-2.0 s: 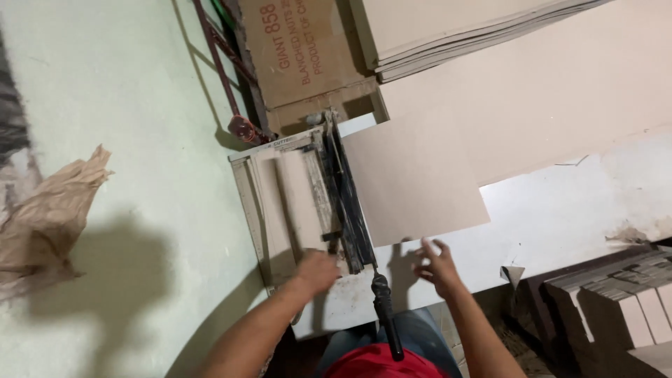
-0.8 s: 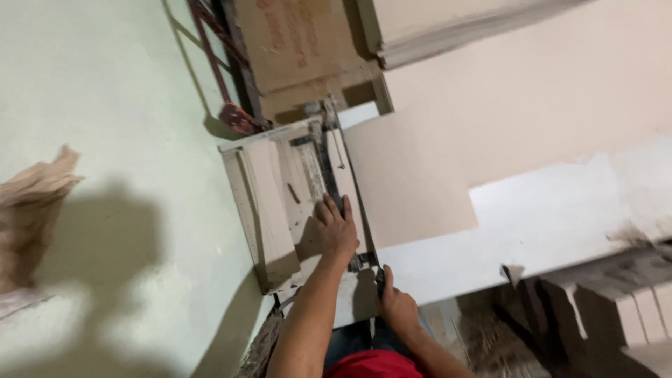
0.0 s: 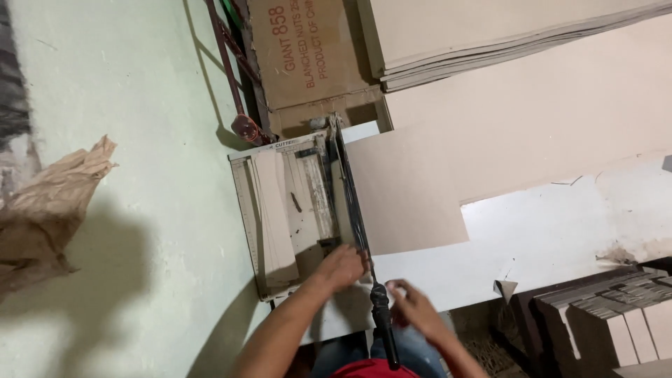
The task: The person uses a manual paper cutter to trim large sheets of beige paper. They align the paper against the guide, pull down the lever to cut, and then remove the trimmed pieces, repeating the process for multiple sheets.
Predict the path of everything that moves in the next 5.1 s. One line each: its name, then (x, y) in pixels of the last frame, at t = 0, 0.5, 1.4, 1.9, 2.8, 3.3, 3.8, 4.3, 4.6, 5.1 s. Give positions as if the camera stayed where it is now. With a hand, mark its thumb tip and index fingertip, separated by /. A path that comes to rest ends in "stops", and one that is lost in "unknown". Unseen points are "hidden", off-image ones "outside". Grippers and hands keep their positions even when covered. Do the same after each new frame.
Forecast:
paper cutter lever with black handle: (372, 269) (372, 269) (369, 258) (370, 261) (374, 266) (374, 266) (368, 250) (373, 266) stops
beige paper sheet: (405, 189) (410, 205) (390, 191) (388, 194) (388, 194) (380, 189) (380, 187) (390, 192) (390, 196) (375, 199)
beige paper strip: (342, 205) (288, 208) (290, 211) (290, 211) hidden hidden hidden hidden hidden hidden
beige paper strip: hidden hidden hidden (348, 198) (292, 219) (293, 213) stops
beige paper strip: hidden hidden hidden hidden hidden hidden hidden (338, 205) (266, 202) (265, 202)
left hand: (354, 267)/(355, 273) (299, 261)/(301, 258) (354, 251)/(340, 207) (357, 249)/(367, 232) (298, 250)/(297, 230) (357, 250)/(338, 214) (351, 249)/(344, 205) (350, 269)/(350, 271) (292, 271)/(293, 260) (360, 249)/(346, 211)
right hand: (391, 285)/(386, 285) (429, 253)/(431, 264) (361, 321)/(380, 277) (371, 314)/(390, 273) (412, 257)/(413, 265) (393, 258)/(396, 275) (380, 305)/(382, 275) (403, 273)/(404, 274) (421, 244)/(422, 249) (403, 247)/(401, 253)

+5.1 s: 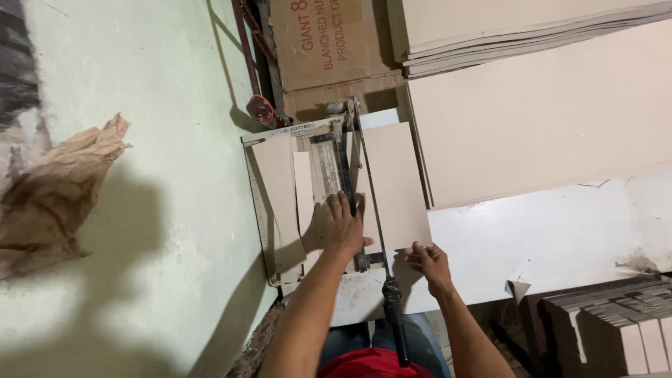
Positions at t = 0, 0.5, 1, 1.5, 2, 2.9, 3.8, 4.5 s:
paper cutter lever with black handle: (384, 260) (383, 253) (386, 252) (385, 260) (385, 260) (382, 242) (386, 256) (386, 255)
beige paper strip: hidden hidden (363, 182) (273, 195) (271, 195) (271, 195) (271, 195) hidden
beige paper strip: hidden hidden hidden hidden hidden hidden (362, 186) (308, 198)
left hand: (372, 240)/(360, 200) (360, 239)/(357, 194) (371, 238)/(383, 217) (303, 263)/(312, 254) (368, 241)/(360, 201) (365, 241)/(359, 195) (367, 253)/(383, 221) (309, 250)/(311, 239)
right hand: (415, 240)/(412, 245) (375, 309)/(396, 270) (389, 302)/(401, 267) (427, 223)/(430, 214) (409, 226)/(410, 217) (380, 289)/(391, 269) (383, 291)/(394, 271) (397, 228)/(423, 208)

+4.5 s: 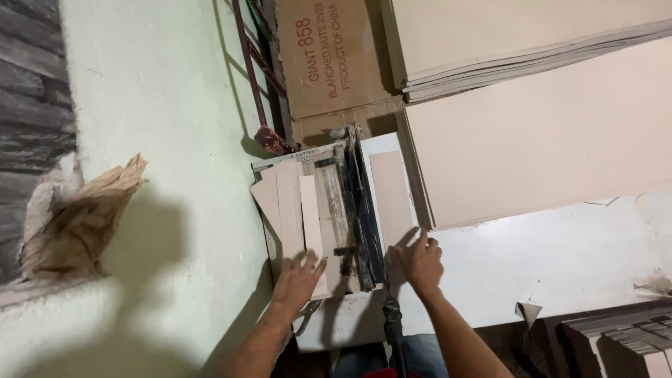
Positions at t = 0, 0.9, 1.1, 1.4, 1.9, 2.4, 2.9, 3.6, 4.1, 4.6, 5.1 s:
beige paper sheet: (393, 202) (376, 216) (376, 211) (376, 212) (388, 212) (388, 211) (388, 204) (372, 223) (365, 209) stops
beige paper strip: hidden hidden hidden hidden hidden (356, 221) (293, 220) (291, 222) hidden hidden hidden
left hand: (313, 273)/(314, 262) (323, 219)/(302, 194) (374, 253)/(356, 209) (367, 255)/(358, 213) (371, 258)/(360, 212) (360, 290)/(359, 290) (299, 284)/(307, 281) (346, 271)/(350, 262) (371, 258)/(360, 219) (367, 256)/(361, 213) (370, 263)/(384, 244)
right hand: (398, 250)/(424, 231) (394, 243)/(397, 238) (391, 238)/(394, 231) (398, 257)/(403, 238) (394, 317)/(399, 288) (401, 259)/(408, 257) (393, 248)/(409, 241) (388, 253)/(385, 242) (389, 251)/(384, 247) (391, 324)/(398, 291) (382, 334)/(395, 294)

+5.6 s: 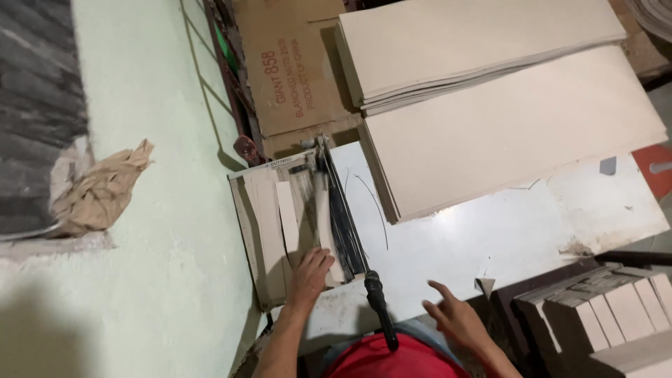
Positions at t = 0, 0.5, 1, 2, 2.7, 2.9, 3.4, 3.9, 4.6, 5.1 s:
long beige paper sheet: (511, 131) (511, 131) (511, 131) (511, 131) (511, 131) (511, 131) (524, 115) (523, 118) (527, 115) (512, 157)
pile of beige paper strips: (269, 231) (264, 230) (273, 223) (279, 221) (272, 226) stops
left hand: (323, 268)/(332, 259) (242, 223)/(235, 214) (298, 242)/(256, 236) (282, 225)/(255, 220) (391, 201)/(372, 181) (415, 209)/(391, 196) (420, 206)/(398, 202) (399, 205)/(397, 210) (425, 190)/(426, 194) (335, 234)/(339, 231)
right hand: (425, 305)/(427, 286) (481, 346)/(489, 346) (483, 358)/(488, 350) outside (435, 254)/(439, 248) (432, 214)/(442, 210) (432, 200)/(446, 200) (433, 201)/(447, 198) (463, 186)/(463, 196) (449, 245)/(456, 251)

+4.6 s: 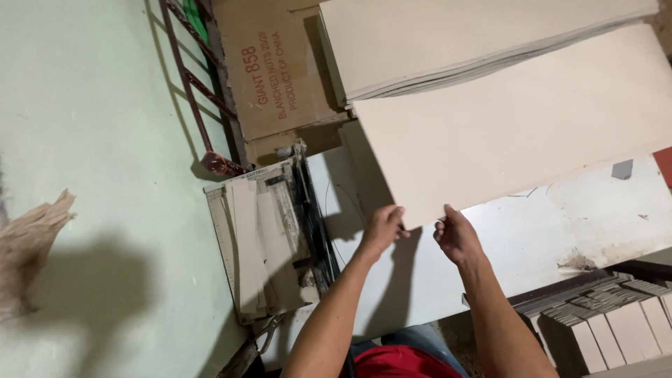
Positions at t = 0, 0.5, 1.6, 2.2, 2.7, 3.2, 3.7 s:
paper cutter lever with black handle: (330, 268) (330, 268) (330, 268) (338, 268) (323, 286) (330, 285) (330, 285)
long beige paper sheet: (520, 124) (507, 166) (452, 188) (426, 181) (430, 190) stops
beige paper strip: hidden hidden hidden hidden (313, 217) (246, 230) (244, 231)
left hand: (402, 209)/(406, 211) (296, 265)/(303, 259) (321, 263)/(310, 225) (318, 269)/(310, 222) (333, 259)/(333, 257) (260, 293)/(270, 277) (259, 269)/(228, 260)
right hand: (446, 204)/(446, 215) (431, 263)/(439, 270) (363, 262)/(363, 271) (346, 324)/(350, 294) (319, 321)/(338, 288) (368, 291)/(368, 285) (329, 287)/(329, 269)

